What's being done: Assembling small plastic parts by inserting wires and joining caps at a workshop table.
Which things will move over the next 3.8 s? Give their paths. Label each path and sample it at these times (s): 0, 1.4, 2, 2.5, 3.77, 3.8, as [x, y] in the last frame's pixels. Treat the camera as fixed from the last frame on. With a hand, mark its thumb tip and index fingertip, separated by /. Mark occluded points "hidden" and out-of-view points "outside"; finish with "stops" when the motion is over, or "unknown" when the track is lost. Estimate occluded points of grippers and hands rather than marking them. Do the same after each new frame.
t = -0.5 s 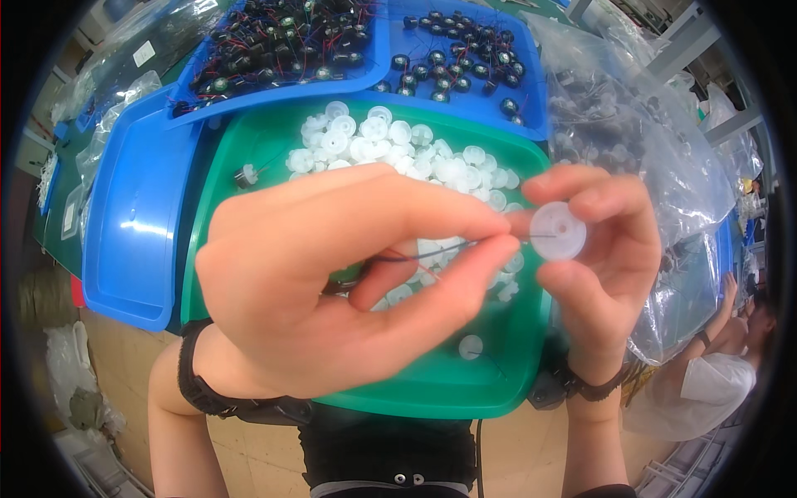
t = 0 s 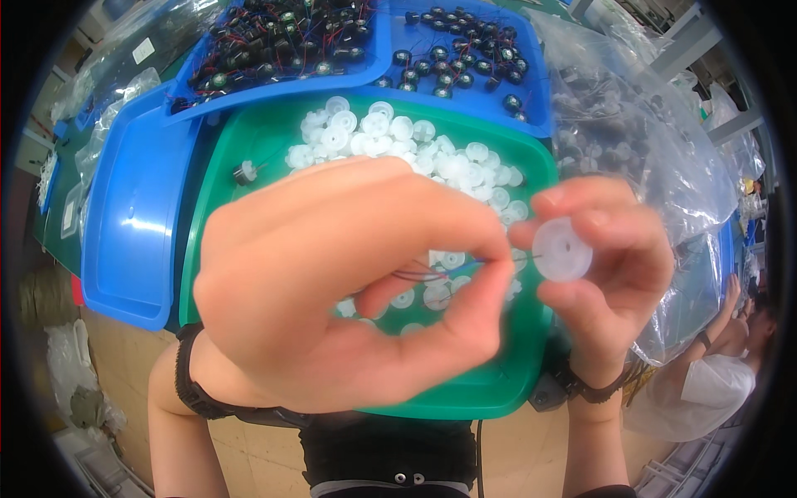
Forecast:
round translucent white plastic cap: [562, 249] [573, 260] [571, 258] [577, 260] [566, 253] [566, 253]
small black component with wires: [392, 274] hidden hidden [397, 304] [425, 262] [428, 265]
left hand: [432, 265]/[460, 246] [448, 269]/[495, 256] [461, 253]/[497, 237] [493, 266]/[522, 251] [473, 241]/[483, 238] [474, 243]/[485, 240]
right hand: [528, 309]/[570, 226] [542, 358]/[580, 254] [555, 350]/[593, 235] [540, 346]/[588, 249] [523, 288]/[578, 259] [523, 289]/[576, 262]

